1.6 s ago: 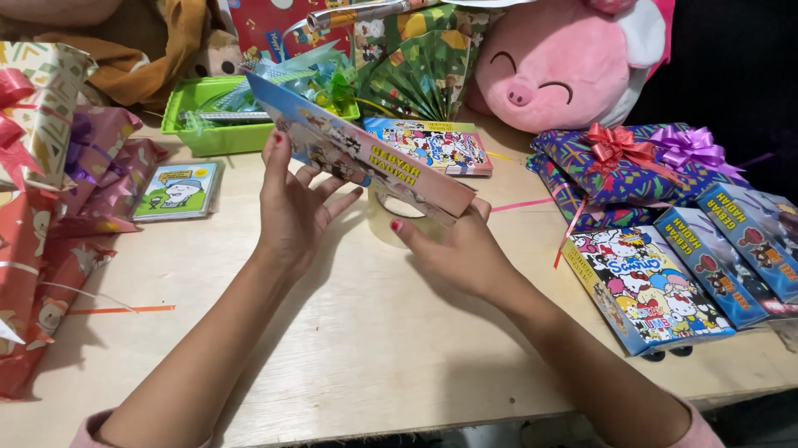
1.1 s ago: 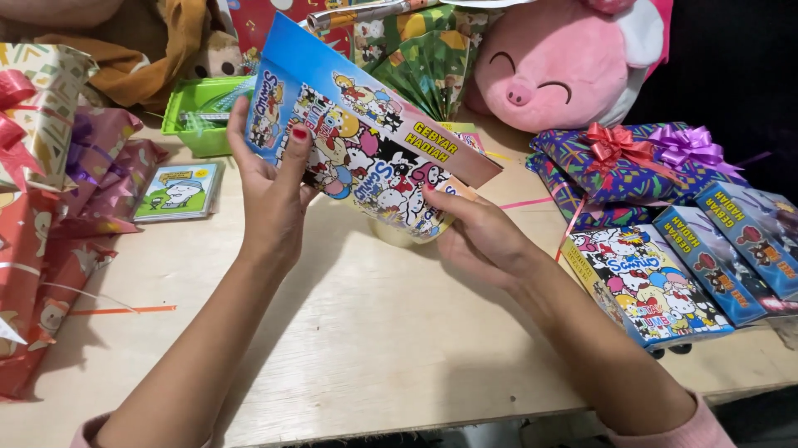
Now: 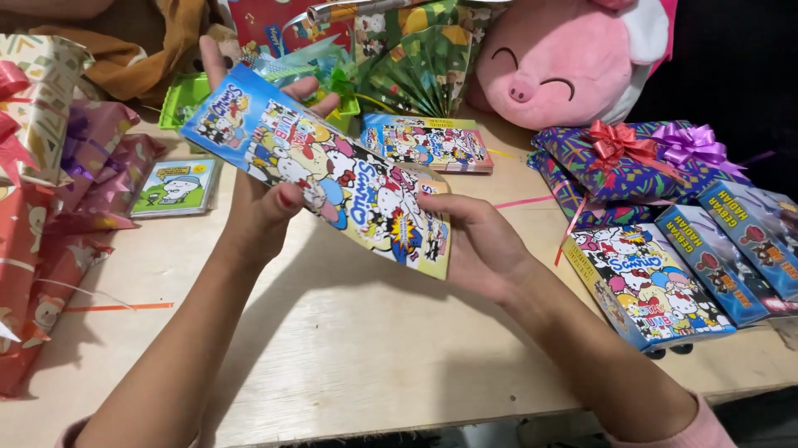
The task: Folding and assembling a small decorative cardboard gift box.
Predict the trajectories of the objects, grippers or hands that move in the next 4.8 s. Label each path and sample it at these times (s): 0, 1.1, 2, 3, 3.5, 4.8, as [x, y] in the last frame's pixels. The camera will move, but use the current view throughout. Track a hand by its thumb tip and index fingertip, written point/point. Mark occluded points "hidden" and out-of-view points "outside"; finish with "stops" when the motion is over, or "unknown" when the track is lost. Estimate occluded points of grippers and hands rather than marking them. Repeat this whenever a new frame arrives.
flat Sanrio cardboard gift box: [327, 172] [374, 217] [339, 208] [360, 202] [406, 125] [439, 149]
Sanrio cardboard gift box: [428, 144] [428, 144] [428, 144] [428, 144] [477, 138] outside
left hand: [292, 193]/[209, 61] [306, 163]/[324, 113] [353, 250]/[337, 65] [378, 256]/[374, 98] [438, 149]/[439, 33] [471, 149]/[466, 111]
right hand: [417, 202]/[382, 187] [378, 356]/[360, 219] [421, 222]/[440, 122] [468, 167]/[463, 135] [436, 174]/[437, 167] [668, 89]/[701, 36]

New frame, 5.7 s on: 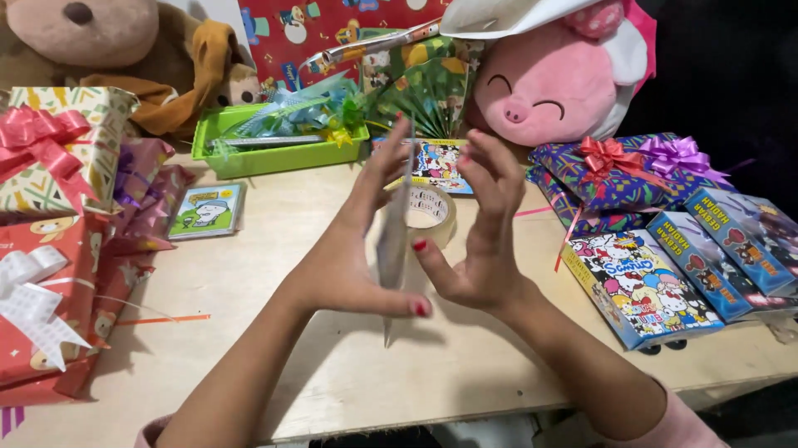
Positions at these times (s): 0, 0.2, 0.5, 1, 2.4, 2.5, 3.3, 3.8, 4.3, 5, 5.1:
Sanrio cardboard gift box: [397, 236] [411, 269] [427, 263] [447, 252] [395, 249] [413, 209] [450, 149] [449, 148] [445, 154] stops
left hand: [432, 307]/[401, 127] [454, 346]/[442, 155] [450, 346]/[442, 161] [453, 329]/[445, 181] [380, 222]/[410, 266] [344, 174]/[392, 167] [364, 190]/[358, 163] [367, 192]/[358, 162] [357, 187]/[349, 161] [367, 192]/[352, 160] [370, 197]/[350, 163]
right hand: [419, 237]/[461, 165] [426, 254]/[423, 209] [430, 247]/[428, 207] [473, 247]/[445, 239] [451, 223]/[440, 213] [472, 187]/[467, 164] [501, 141]/[495, 132] [514, 139]/[519, 126] [513, 144]/[523, 132] [505, 147]/[515, 143] [503, 149]/[514, 144]

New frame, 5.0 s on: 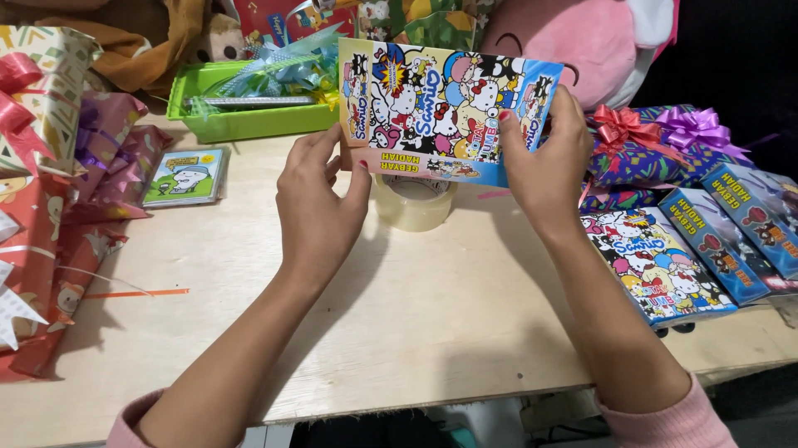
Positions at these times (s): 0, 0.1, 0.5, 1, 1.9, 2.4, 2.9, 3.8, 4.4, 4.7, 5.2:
Sanrio cardboard gift box: [445, 112] [444, 114] [438, 145] [421, 183] [415, 195] [412, 203] [414, 208] [420, 211] [417, 199] [416, 200] [407, 190]
left hand: [359, 160]/[342, 124] [361, 166]/[340, 128] [342, 166]/[332, 158] [331, 203]/[339, 197] [350, 209]/[355, 207] [368, 218]/[367, 219] [372, 222]/[376, 234] [370, 252]/[386, 247] [345, 191]/[365, 220] [353, 192]/[368, 207] [346, 188]/[350, 192]
right hand: [513, 113]/[525, 109] [511, 116]/[524, 110] [513, 147]/[518, 136] [483, 177]/[489, 173] [465, 186]/[470, 181] [466, 202]/[472, 196] [465, 205]/[467, 202] [468, 208]/[466, 205] [467, 196]/[476, 207] [463, 190]/[465, 194] [483, 187]/[475, 184]

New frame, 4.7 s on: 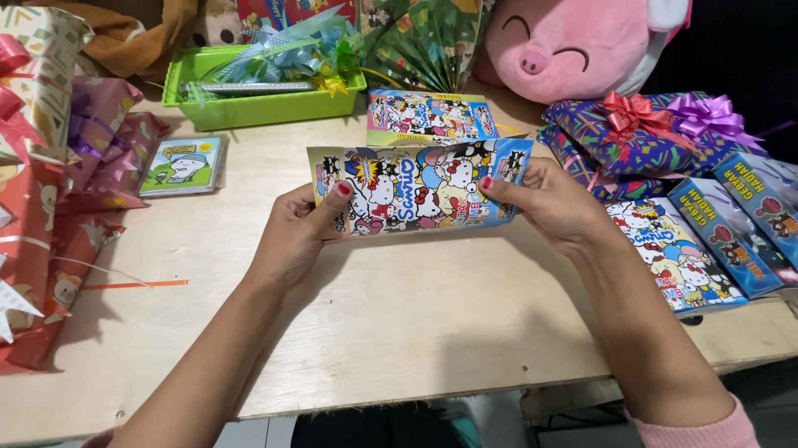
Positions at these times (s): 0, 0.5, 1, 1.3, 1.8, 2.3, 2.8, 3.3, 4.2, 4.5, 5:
Sanrio cardboard gift box: [418, 189] [409, 180] [405, 226] [391, 243] [389, 250] [393, 219] [385, 193] [401, 189] [412, 173] [423, 168] [416, 177]
left hand: [353, 181]/[368, 197] [346, 177]/[350, 182] [383, 304]/[399, 187] [397, 305]/[402, 183] [386, 302]/[406, 184] [383, 275]/[389, 168] [398, 222]/[367, 185] [435, 254]/[361, 145] [427, 232]/[341, 93] [430, 210]/[358, 97] [435, 223]/[364, 132]
right hand: [466, 179]/[469, 183] [487, 176]/[479, 173] [449, 234]/[440, 217] [437, 266]/[418, 251] [431, 286]/[423, 291] [443, 262]/[438, 241] [414, 257]/[466, 133] [444, 204]/[499, 110] [418, 201]/[482, 58] [442, 181]/[494, 64] [449, 201]/[467, 145]

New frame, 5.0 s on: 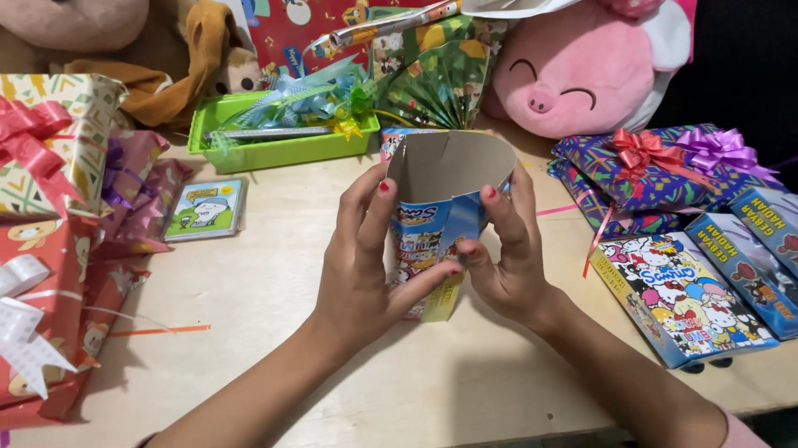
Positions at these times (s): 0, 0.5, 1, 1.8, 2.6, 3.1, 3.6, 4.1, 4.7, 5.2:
Sanrio cardboard gift box: [436, 224] [443, 239] [424, 233] [448, 254] [449, 253] [443, 246] [451, 241] [456, 249] [465, 258] [467, 261]
left hand: [455, 266]/[388, 187] [460, 268]/[396, 192] [385, 241]/[342, 147] [429, 272]/[405, 195] [409, 258]/[399, 175] [400, 246]/[383, 171] [407, 259]/[410, 204] [411, 248]/[417, 214] [423, 227]/[393, 217] [445, 203]/[442, 219]
right hand: [469, 245]/[486, 195] [475, 247]/[458, 210] [488, 228]/[468, 193] [512, 222]/[469, 166] [500, 208]/[483, 155] [476, 217]/[483, 143] [544, 221]/[493, 169] [553, 211]/[492, 186] [553, 209]/[563, 150] [535, 197]/[512, 225]

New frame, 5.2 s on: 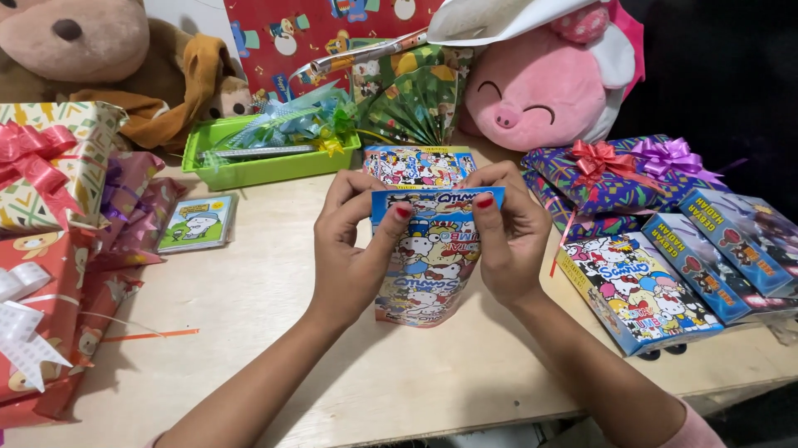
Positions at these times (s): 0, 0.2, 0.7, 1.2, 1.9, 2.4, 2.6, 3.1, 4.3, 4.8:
Sanrio cardboard gift box: [428, 255] [428, 261] [427, 267] [428, 265] [432, 270] [429, 274] [416, 275] [401, 247] [394, 258] [393, 264]
left hand: [404, 203]/[406, 219] [398, 210]/[400, 229] [411, 228]/[384, 245] [396, 216]/[381, 252] [428, 235]/[415, 217] [389, 241]/[402, 223] [374, 235]/[382, 220] [400, 260]/[373, 229] [358, 255]/[356, 212] [388, 270]/[346, 172]
right hand: [482, 195]/[469, 223] [486, 199]/[470, 221] [480, 206]/[471, 227] [497, 193]/[473, 212] [477, 197]/[454, 201] [483, 200]/[449, 206] [431, 268]/[438, 193] [444, 257]/[450, 193] [446, 244]/[447, 228] [440, 238]/[443, 225]

